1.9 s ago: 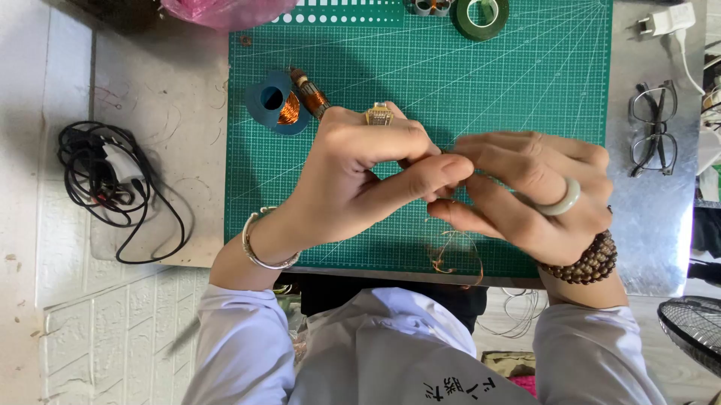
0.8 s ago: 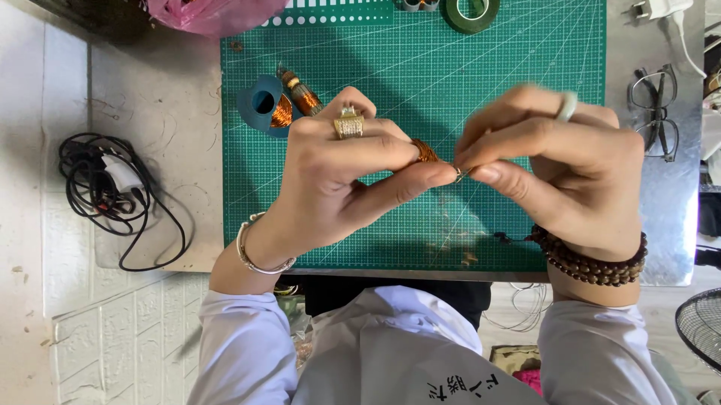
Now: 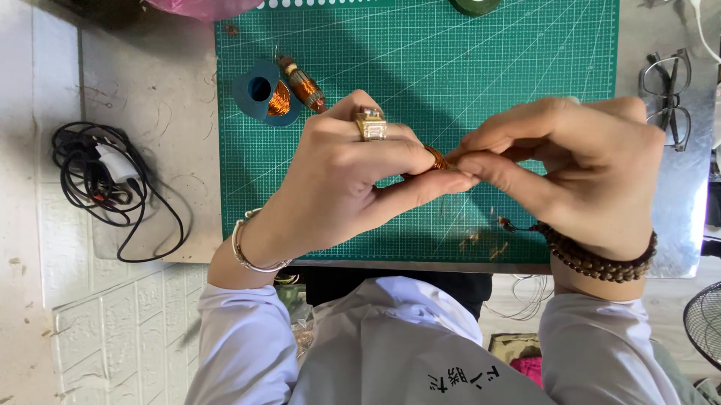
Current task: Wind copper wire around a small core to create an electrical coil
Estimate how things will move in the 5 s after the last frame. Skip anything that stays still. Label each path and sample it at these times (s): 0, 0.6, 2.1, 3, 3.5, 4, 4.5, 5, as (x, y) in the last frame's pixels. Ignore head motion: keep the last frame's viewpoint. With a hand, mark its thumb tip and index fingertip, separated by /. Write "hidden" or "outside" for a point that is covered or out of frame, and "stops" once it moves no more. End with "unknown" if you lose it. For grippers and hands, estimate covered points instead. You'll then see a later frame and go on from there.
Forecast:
copper wire coil with loose end: (434, 160) (429, 146) (419, 148) (395, 149) (426, 107) (448, 108) (432, 120) (420, 143)
left hand: (463, 182)/(427, 185) (457, 166)/(419, 168) (444, 168)/(411, 177) (417, 173)/(394, 194) (414, 146)/(462, 89) (432, 125)/(450, 117) (461, 131)/(422, 127) (452, 146)/(409, 166)
right hand: (456, 151)/(475, 150) (453, 158)/(463, 158) (485, 161)/(477, 144) (475, 127)/(476, 135) (449, 135)/(460, 150) (490, 139)/(481, 146) (481, 164)/(480, 131) (450, 192)/(494, 171)

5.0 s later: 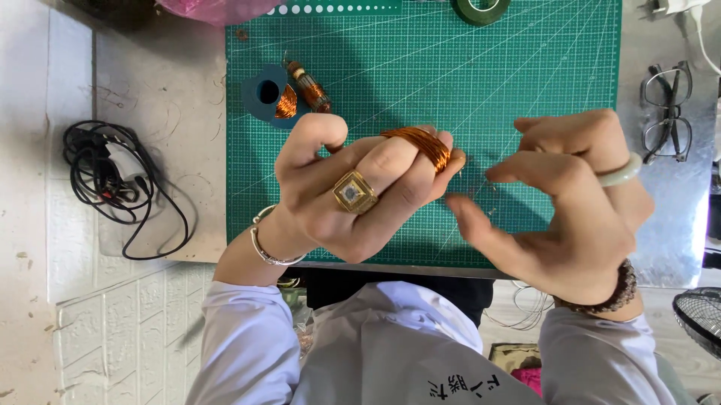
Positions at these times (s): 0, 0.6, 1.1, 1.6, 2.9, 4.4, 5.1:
copper wire coil with loose end: (422, 144) (422, 152) (443, 180) (442, 156) (428, 165) (398, 158) (451, 49)
left hand: (454, 147)/(412, 166) (442, 178)/(406, 168) (449, 214)/(455, 205) (451, 167)/(428, 167) (443, 190)/(408, 175) (384, 173)/(375, 195) (402, 91)/(450, 70)
right hand: (451, 193)/(494, 174) (499, 199)/(483, 187) (484, 192)/(475, 178) (505, 246)/(514, 197) (539, 203)/(522, 213) (443, 146)/(444, 147) (436, 133)/(454, 147)

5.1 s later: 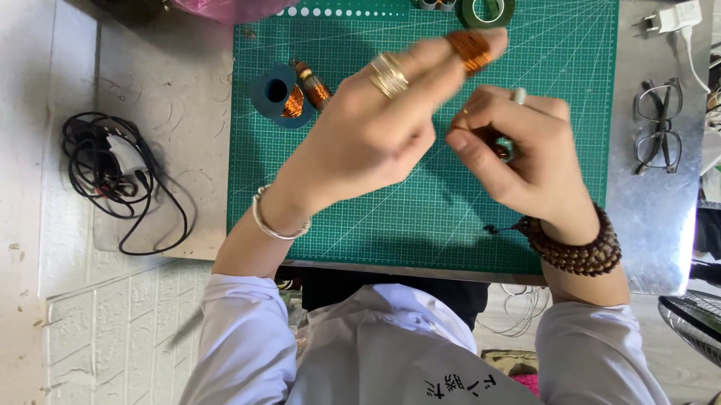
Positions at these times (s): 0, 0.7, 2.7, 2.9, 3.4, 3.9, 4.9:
copper wire coil with loose end: (470, 51) (432, 143) (429, 71) (398, 39) (421, 61) (416, 76) (398, 111)
left hand: (419, 90)/(469, 70) (462, 150)/(417, 163) (464, 75)/(413, 99) (425, 46)/(355, 80) (462, 51)/(373, 89) (472, 56)/(388, 95) (446, 103)/(371, 129)
right hand: (450, 131)/(466, 145) (502, 132)/(498, 132) unknown

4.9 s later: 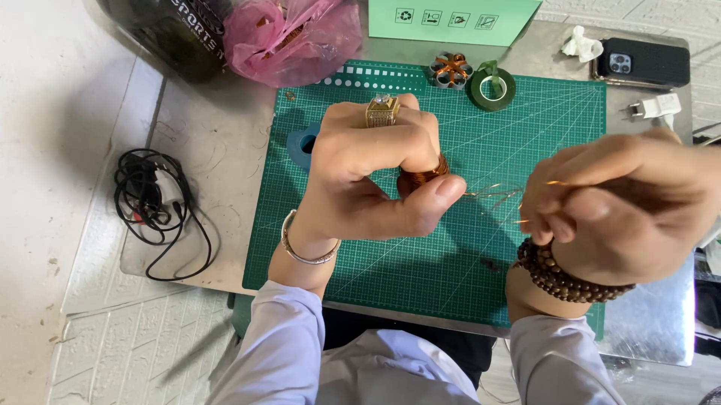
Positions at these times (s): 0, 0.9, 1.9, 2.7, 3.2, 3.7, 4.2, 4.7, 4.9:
copper wire coil with loose end: (424, 175) (437, 142) (429, 159) (431, 187) (462, 157) (484, 168) (490, 169) (489, 162) (485, 162)
left hand: (462, 174)/(404, 188) (463, 153)/(433, 180) (461, 164)/(391, 183) (453, 202)/(410, 204) (485, 193)/(450, 172) (503, 201)/(476, 187) (509, 198)/(486, 185) (521, 173)/(475, 168) (513, 167)/(469, 169)
right hand: (577, 193)/(558, 199) (511, 159)/(513, 153) (541, 196)/(541, 175) (463, 257)/(466, 214) (529, 222)/(499, 197) (549, 191)/(543, 173) (543, 170)/(545, 167) (573, 157)/(557, 155) (596, 154)/(585, 144)

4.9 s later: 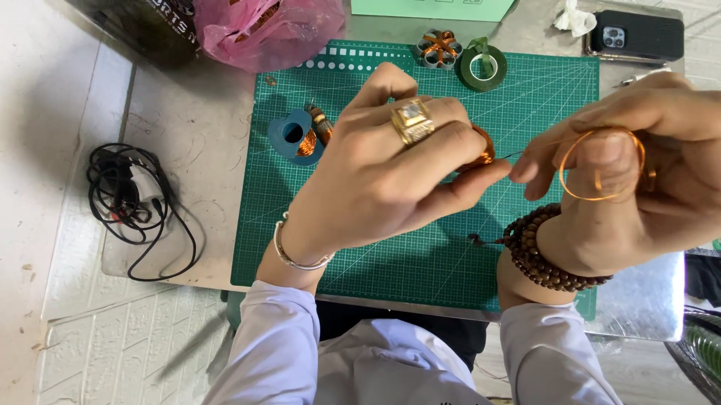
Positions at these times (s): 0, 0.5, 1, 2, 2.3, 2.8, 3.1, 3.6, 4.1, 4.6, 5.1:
copper wire coil with loose end: (481, 149) (469, 157) (468, 166) (468, 170) (469, 174) (466, 166) (467, 167) (472, 187) (468, 194) (481, 182) (476, 168)
left hand: (513, 154)/(465, 158) (500, 181)/(451, 170) (492, 196)/(450, 181) (488, 200)/(450, 186) (483, 203)/(447, 188) (489, 194)/(441, 178) (491, 194)/(448, 179) (487, 222)/(449, 200) (487, 235)/(454, 223) (502, 221)/(461, 193) (502, 199)/(457, 178)
right hand: (605, 137)/(589, 125) (617, 144)/(587, 99) (523, 191)/(514, 173) (543, 189)/(528, 166) (556, 190)/(524, 199) (527, 210)/(529, 185) (541, 220)/(543, 197) (548, 234)/(521, 244) (557, 290)/(544, 234) (538, 203)/(561, 186) (546, 189)/(556, 165)

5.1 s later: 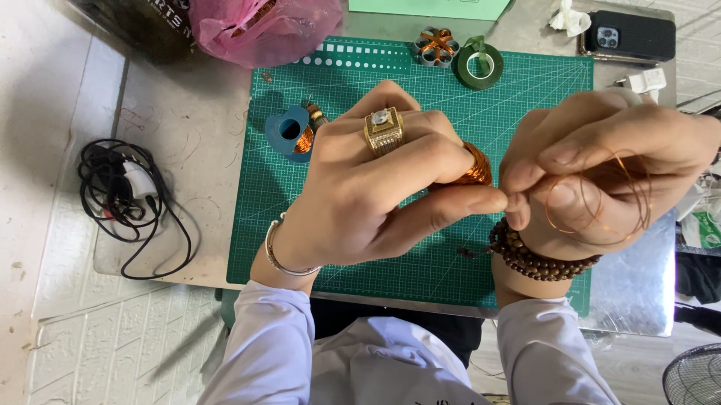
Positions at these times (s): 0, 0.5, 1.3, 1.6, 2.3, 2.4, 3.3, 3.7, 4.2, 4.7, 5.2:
copper wire coil with loose end: (477, 166) (477, 170) (467, 128) (473, 108) (477, 116) (470, 120) (426, 67) (429, 76) (446, 108) (442, 110) (414, 68)
left hand: (503, 197)/(459, 175) (503, 209)/(458, 182) (510, 133)/(449, 148) (480, 114)/(457, 135) (514, 134)/(466, 133) (500, 141)/(460, 140) (454, 72)/(452, 76) (457, 88)/(446, 102) (478, 145)/(466, 132) (457, 138)/(467, 130) (421, 104)/(448, 61)
right hand: (545, 188)/(555, 164) (543, 195)/(563, 183) (548, 100)/(526, 93) (510, 114)/(528, 102) (534, 124)/(520, 121) (544, 138)/(518, 136) (458, 92)/(476, 48) (492, 77)/(476, 75) (484, 88)/(477, 73) (477, 83)/(475, 75) (446, 145)/(459, 116)

